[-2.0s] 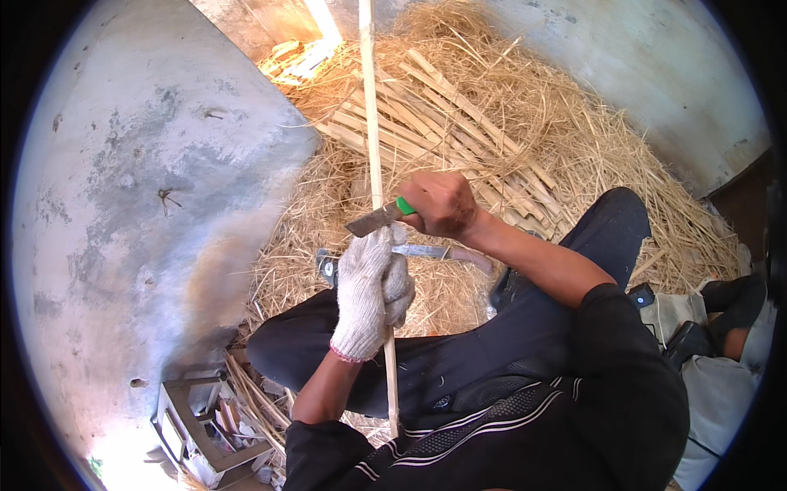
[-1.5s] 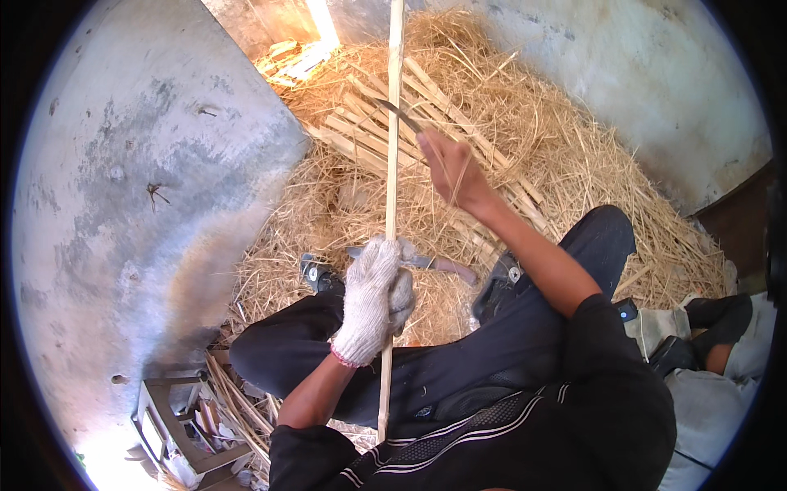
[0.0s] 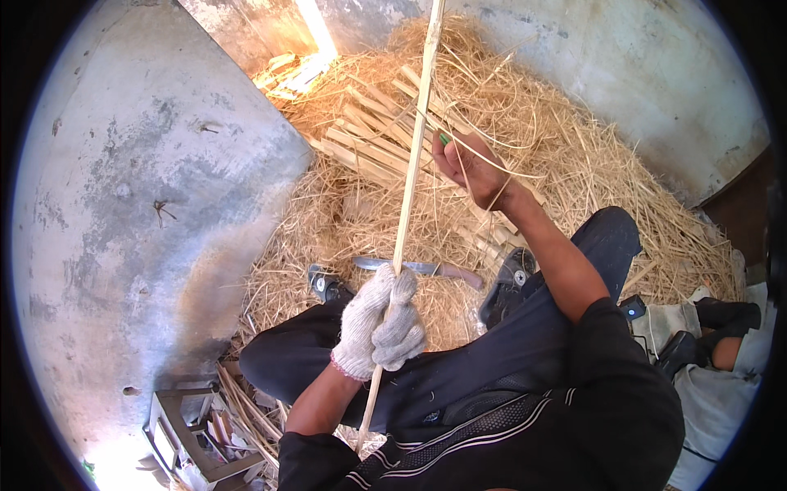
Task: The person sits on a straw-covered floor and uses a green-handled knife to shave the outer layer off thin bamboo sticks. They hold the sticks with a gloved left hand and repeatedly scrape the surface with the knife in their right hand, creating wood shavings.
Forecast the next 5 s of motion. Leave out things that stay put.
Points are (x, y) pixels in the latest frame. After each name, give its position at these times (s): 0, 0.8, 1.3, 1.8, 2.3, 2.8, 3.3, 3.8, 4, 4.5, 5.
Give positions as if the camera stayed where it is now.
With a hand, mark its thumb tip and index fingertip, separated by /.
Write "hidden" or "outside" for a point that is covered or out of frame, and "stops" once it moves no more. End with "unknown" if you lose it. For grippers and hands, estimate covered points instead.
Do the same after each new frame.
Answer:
green-handled utility knife: (443, 137) (407, 199) (436, 156) (408, 245) (403, 239) (437, 144) (409, 212) (413, 237) (414, 232) (440, 145) (442, 165)
thin bamboo stick: (402, 231) (379, 226) (401, 225) (382, 222) (371, 223) (401, 230) (375, 213) (384, 226) (384, 230) (402, 231) (406, 230)
left hand: (379, 267)/(398, 296) (362, 257)/(364, 295) (378, 263)/(391, 297) (372, 260)/(390, 286) (381, 257)/(396, 276) (397, 263)/(412, 291) (369, 248)/(394, 277) (378, 252)/(394, 280) (386, 252)/(400, 274) (401, 264)/(411, 292) (392, 263)/(407, 302)
right hand: (437, 148)/(444, 168) (393, 219)/(416, 201) (444, 137)/(450, 187) (405, 270)/(410, 237) (396, 264)/(425, 231) (427, 149)/(447, 155) (406, 229)/(429, 220) (408, 269)/(418, 229) (406, 266)/(421, 222) (426, 153)/(447, 162) (422, 178)/(448, 170)

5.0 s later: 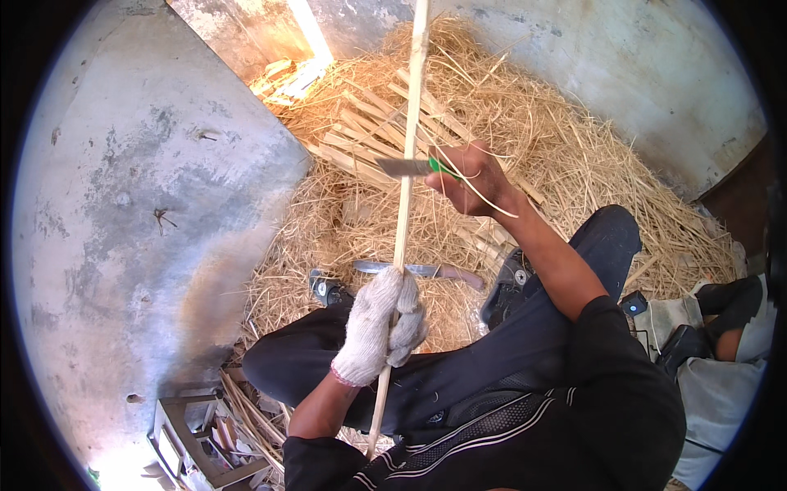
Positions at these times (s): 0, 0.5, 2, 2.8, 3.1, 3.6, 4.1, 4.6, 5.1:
green-handled utility knife: (434, 167) (440, 151) (411, 209) (447, 150) (403, 220) (426, 146) (404, 184) (415, 148) (388, 226)
thin bamboo stick: (401, 233) (406, 229) (383, 229) (409, 234) (376, 220) (394, 233) (366, 215) (389, 230) (352, 222)
left hand: (388, 266)/(404, 304) (393, 257)/(406, 293) (368, 254)/(384, 292) (393, 268)/(401, 310) (359, 249)/(371, 287) (377, 261)/(388, 310) (352, 242)/(372, 276) (374, 258)/(382, 301) (355, 251)/(380, 270)
right hand: (415, 181)/(441, 172) (443, 135)/(457, 179) (403, 226)/(423, 215) (459, 133)/(455, 181) (399, 246)/(421, 227) (415, 157)/(427, 175) (403, 182)/(420, 206) (406, 158)/(413, 167) (386, 245)/(413, 229)

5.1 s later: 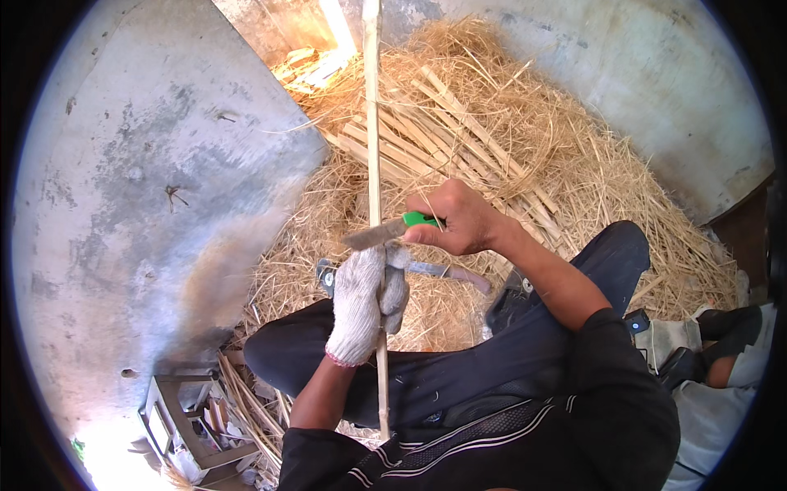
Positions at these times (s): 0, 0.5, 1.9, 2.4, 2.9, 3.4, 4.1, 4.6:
green-handled utility knife: (411, 221) (472, 143) (573, 110) (647, 121) (630, 118) (626, 111) (478, 177) (474, 137)
thin bamboo stick: (375, 214) (428, 238) (502, 209) (509, 134) (499, 147) (459, 134) (313, 217) (78, 182)
left hand: (375, 244)/(398, 265) (418, 272)/(430, 307) (393, 244)/(422, 266) (304, 219)/(307, 207) (324, 237)/(320, 219) (283, 226)/(282, 212) (259, 235)/(268, 225) unknown
right hand: (407, 241)/(434, 227) (461, 152)/(466, 145) (569, 77)/(566, 92) (639, 96)/(635, 99) (628, 91)/(619, 91) (625, 88)/(613, 85) (462, 162)/(462, 176) (472, 161)/(478, 148)

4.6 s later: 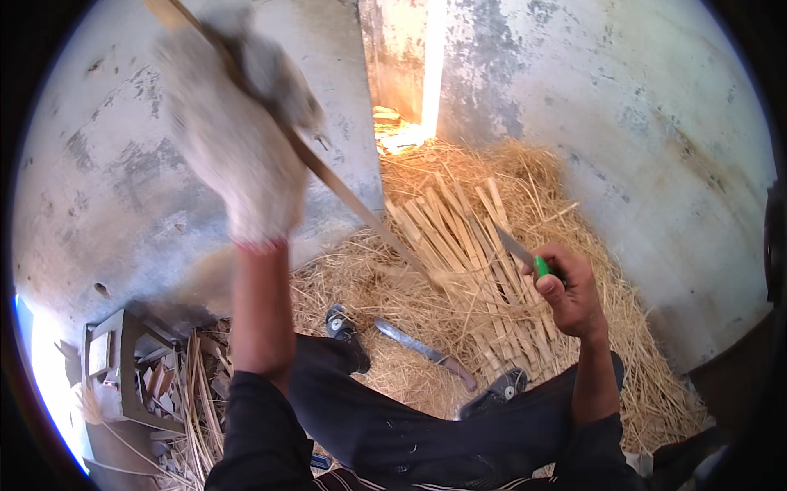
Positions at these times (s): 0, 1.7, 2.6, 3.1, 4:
green-handled utility knife: (539, 265) (520, 271) (458, 341) (513, 223) (451, 321)
thin bamboo stick: (289, 135) (448, 346) (443, 333) (416, 358) (417, 346)
left hand: (175, 39)/(244, 32) (447, 358)/(453, 376) (413, 357)/(421, 383) (404, 360)/(410, 387) (400, 355)/(409, 380)
right hand: (535, 281)/(534, 272) (507, 295)/(494, 304) (446, 357)/(470, 328) (519, 241)/(519, 256) (451, 312)/(476, 301)

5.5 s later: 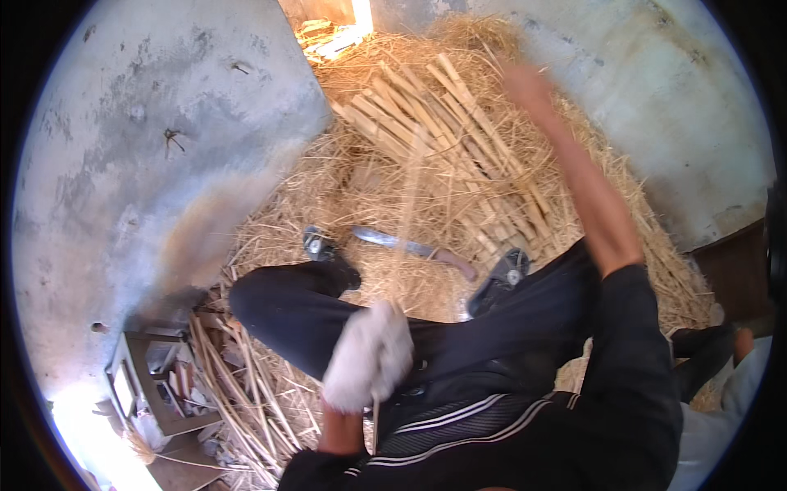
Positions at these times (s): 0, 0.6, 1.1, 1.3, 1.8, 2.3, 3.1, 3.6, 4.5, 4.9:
green-handled utility knife: (505, 74) (442, 143) (440, 130) (447, 131) (433, 259) (373, 229) (494, 45) (407, 256) (488, 93) (401, 170)
thin bamboo stick: (393, 288) (392, 264) (388, 270) (392, 270) (311, 260) (345, 254) (414, 324) (361, 276) (352, 286) (367, 280)
left hand: (375, 304)/(385, 343) (386, 271)/(409, 283) (384, 278)/(406, 294) (388, 276)/(409, 292) (305, 253)/(338, 264) (328, 266)/(364, 290) (394, 312)/(403, 347) (357, 282)/(383, 288) (349, 294)/(377, 306) (366, 288)/(388, 293)
right hand: (486, 78)/(503, 94) (404, 177)/(412, 181) (400, 147)/(402, 162) (411, 145)/(414, 161) (421, 261)/(414, 256) (365, 253)/(381, 235) (488, 46)/(490, 61) (406, 276)/(424, 251) (469, 86)/(466, 111) (366, 209)/(382, 216)

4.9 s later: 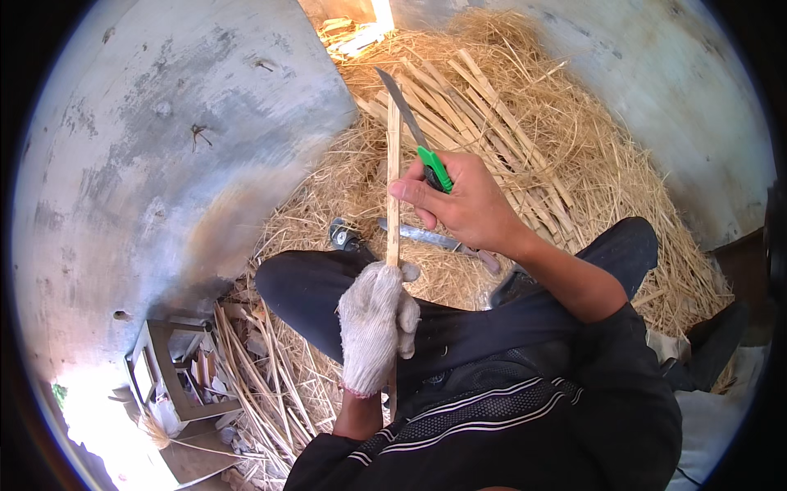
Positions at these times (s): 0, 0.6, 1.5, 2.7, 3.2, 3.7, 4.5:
green-handled utility knife: (425, 153) (435, 215) (397, 257) (436, 192) (464, 170) (439, 169) (456, 191)
thin bamboo stick: (392, 260) (356, 249) (370, 250) (400, 260) (389, 263) (397, 267) (406, 284)
left hand: (391, 269)/(413, 275) (351, 251)/(376, 257) (347, 251)/(367, 292) (388, 256)/(402, 292) (374, 266)/(400, 295) (389, 264)/(401, 303) (389, 284)/(390, 329)
right hand: (392, 190)/(408, 198) (404, 248)/(412, 248) (403, 282)/(409, 246) (436, 189)/(459, 181) (461, 187)/(478, 188) (447, 173)/(467, 166) (445, 211)/(476, 193)

